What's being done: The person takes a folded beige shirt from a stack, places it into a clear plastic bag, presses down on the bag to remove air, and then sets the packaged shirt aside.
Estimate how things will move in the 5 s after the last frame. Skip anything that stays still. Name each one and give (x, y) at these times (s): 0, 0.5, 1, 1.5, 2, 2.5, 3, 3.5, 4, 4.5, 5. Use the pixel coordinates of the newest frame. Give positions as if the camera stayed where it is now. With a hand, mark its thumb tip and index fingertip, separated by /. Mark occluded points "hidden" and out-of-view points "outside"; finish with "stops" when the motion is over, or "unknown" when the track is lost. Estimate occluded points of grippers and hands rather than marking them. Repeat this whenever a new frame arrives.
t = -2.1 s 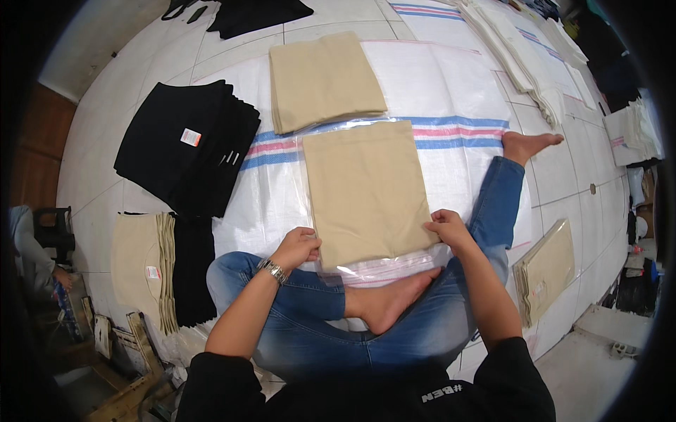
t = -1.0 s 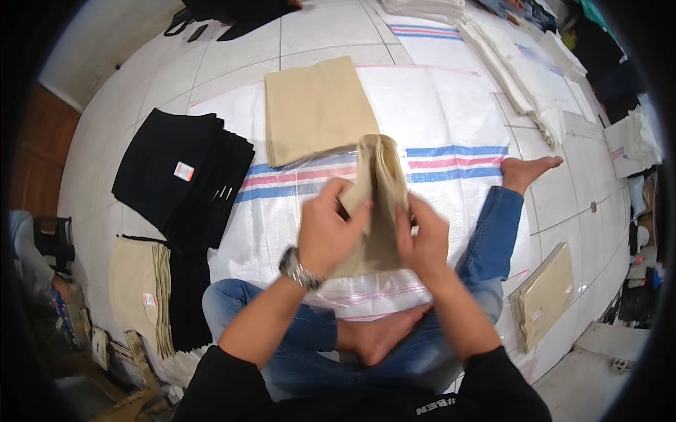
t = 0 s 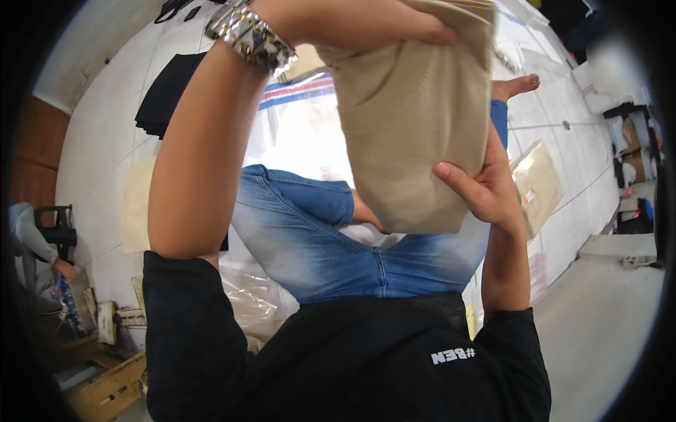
folded beige shirt: (417, 116) (452, 180) (405, 211) (392, 187) (377, 157) (399, 150) (410, 145) (375, 149) (378, 141) (385, 142) (376, 155)
clear plastic bag: (315, 137) (315, 137) (377, 102) (388, 65) (387, 104) (386, 92) (397, 80) (363, 72) (340, 66) (371, 67) (388, 92)
left hand: (448, 34)/(425, 26) (366, 125)/(363, 126) (368, 143)/(365, 144) (403, 140)/(399, 135) (343, 131)/(343, 137) (336, 128)/(337, 125) (401, 151)/(404, 133) (366, 144)/(366, 139) (366, 144)/(368, 141) (388, 151)/(389, 146) (342, 117)/(336, 125)
right hand: (442, 160)/(451, 99) (460, 161)/(453, 138) (407, 198)/(405, 180) (400, 168)/(401, 152) (394, 181)/(391, 173) (419, 170)/(417, 162) (438, 179)/(440, 177) (373, 166)/(381, 143) (335, 120)/(338, 102) (394, 111)/(419, 104) (423, 135)/(431, 127)

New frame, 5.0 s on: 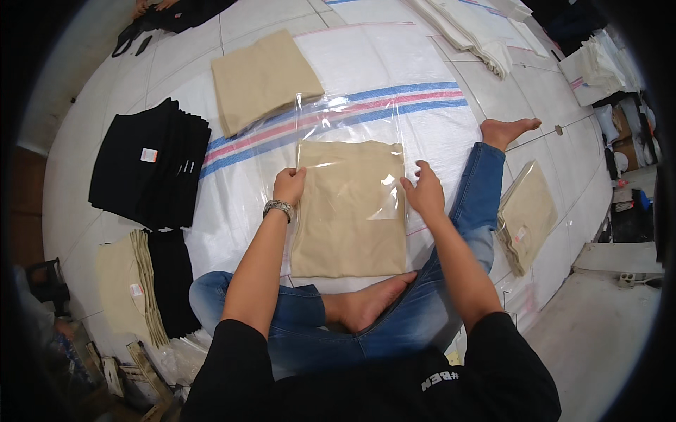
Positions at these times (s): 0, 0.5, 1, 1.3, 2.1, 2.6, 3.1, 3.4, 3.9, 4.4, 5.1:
folded beige shirt: (350, 209) (346, 213) (355, 215) (352, 207) (348, 180) (347, 188) (344, 189) (342, 173) (345, 188) (341, 185) (339, 172)
clear plastic bag: (350, 164) (344, 188) (352, 187) (348, 188) (347, 177) (346, 185) (344, 187) (342, 174) (345, 189) (341, 185) (339, 175)
left hand: (307, 170)/(302, 177) (288, 220)/(292, 225) (300, 237)/(301, 243) (300, 233)/(302, 237) (297, 230)/(300, 234) (308, 235)/(298, 231) (301, 232)/(285, 222) (298, 226)/(280, 215) (335, 157)/(315, 133) (351, 250)/(350, 214) (297, 220)/(281, 208)
right hand: (402, 186)/(411, 173) (402, 222)/(402, 222) (407, 217)/(404, 219) (409, 214)/(404, 214) (408, 216)/(404, 217) (401, 225)/(408, 218) (397, 229)/(407, 215) (398, 220)/(409, 206) (347, 148)/(357, 123) (359, 234)/(358, 202) (399, 210)/(408, 201)

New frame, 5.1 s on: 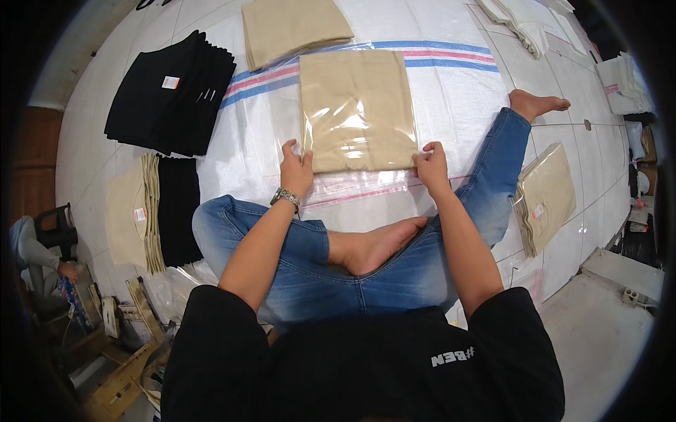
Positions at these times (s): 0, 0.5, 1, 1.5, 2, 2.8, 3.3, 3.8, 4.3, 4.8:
thin adhesive backing strip: hidden hidden hidden hidden hidden (366, 181) (370, 177) (465, 199) hidden hidden
left hand: (309, 155)/(293, 143) (339, 210)/(331, 174) (327, 199)/(305, 169) (313, 159)/(304, 158) (312, 163)/(293, 141) (324, 175)/(327, 141) (323, 174)/(325, 140) (317, 178)/(319, 145) (311, 191)/(315, 187) (308, 182)/(304, 179)
right hand: (415, 157)/(425, 150) (389, 193)/(395, 165) (385, 191)/(404, 159) (421, 157)/(426, 154) (425, 156)/(432, 147) (334, 190)/(334, 188) (340, 188)/(340, 186) (481, 197)/(478, 189) (454, 189)/(460, 172) (407, 182)/(408, 176)

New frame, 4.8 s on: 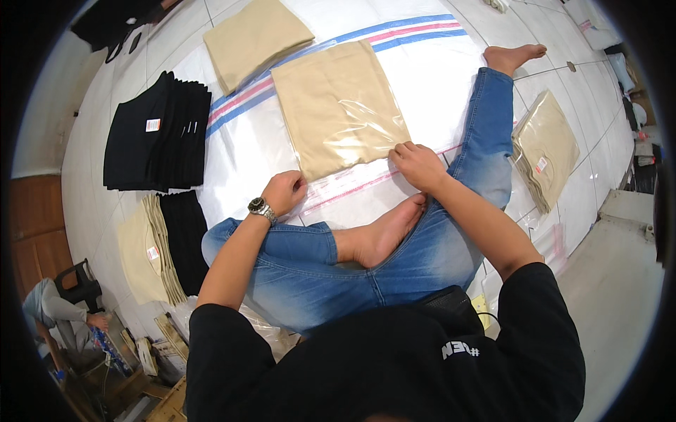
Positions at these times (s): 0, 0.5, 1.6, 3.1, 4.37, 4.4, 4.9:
folded beige shirt: (339, 108) (339, 108) (341, 104) (547, 141) (552, 145) stops
clear plastic bag: (339, 111) (339, 110) (341, 104) (546, 141) (552, 145) stops
left hand: (305, 186)/(302, 184) (302, 178)/(298, 180) (312, 179)/(308, 171) (303, 165)/(293, 139) (239, 87)/(237, 96) (240, 86)/(238, 97) (235, 72)/(222, 78)
right hand: (402, 164)/(402, 158) (413, 149)/(411, 147) (359, 159)/(353, 149) (549, 192)/(552, 216) (319, 37)/(327, 38) (318, 37)/(326, 38) (312, 28)/(315, 31)

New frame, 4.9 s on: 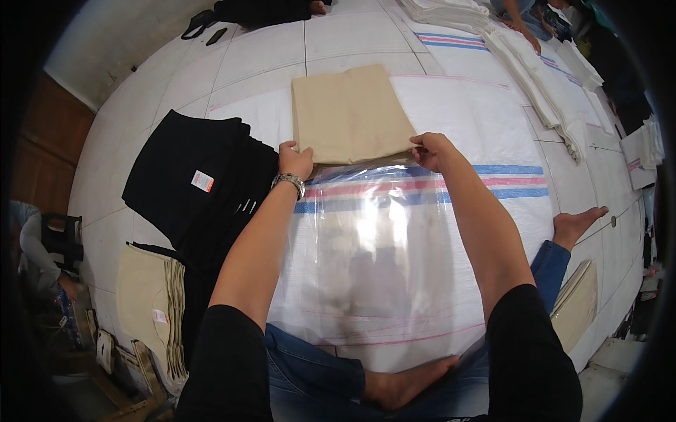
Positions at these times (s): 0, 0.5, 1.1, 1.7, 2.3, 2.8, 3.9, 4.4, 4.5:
folded beige shirt: (351, 118) (395, 258) (395, 268) (401, 268) (417, 282) (522, 337) (436, 393) (411, 385) (420, 379)
clear plastic bag: (382, 253) (382, 253) (382, 253) (382, 253) (382, 253) (382, 253) (355, 247) (383, 253) (404, 251)
left hand: (312, 147)/(293, 144) (327, 280)/(308, 253) (344, 237)/(316, 222) (368, 207)/(352, 209) (398, 237)/(381, 232) outside (377, 307)/(374, 302) (425, 292)/(420, 286) (424, 292)/(418, 286)
right hand: (411, 136)/(411, 139) (473, 266)/(472, 268) (442, 225)/(454, 215) (450, 216)/(455, 214) (459, 223)/(460, 217) (552, 332)/(570, 306) (452, 370)/(445, 339) (421, 364)/(422, 331) (429, 357)/(429, 325)

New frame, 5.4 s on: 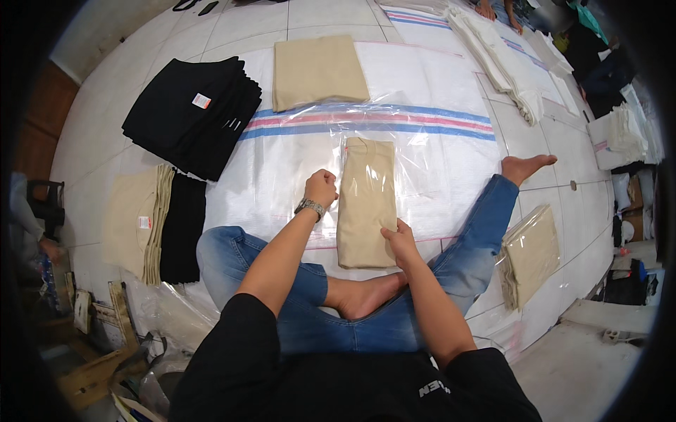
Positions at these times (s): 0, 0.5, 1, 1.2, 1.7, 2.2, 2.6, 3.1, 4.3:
folded beige shirt: (368, 203) (385, 195) (405, 201) (404, 199) (364, 199) (359, 196) (362, 196) (363, 194) (356, 209)
clear plastic bag: (372, 169) (382, 163) (374, 172) (376, 168) (357, 169) (357, 170) (363, 168) (365, 170) (353, 182)
left hand: (334, 173)/(333, 177) (346, 174)/(345, 181) (365, 184)/(354, 162) (385, 205)/(387, 199) (361, 202)/(366, 193) (317, 226)/(306, 219) (321, 214)/(312, 209) (337, 197)/(337, 182) (304, 211)/(300, 214)
right hand: (382, 229)/(382, 220) (400, 219)/(398, 208) (429, 230)/(435, 223) (432, 236)/(434, 233) (344, 210)/(351, 185) (356, 173)/(369, 152) (354, 171)/(367, 148) (340, 169)/(352, 146) (408, 225)/(404, 224)

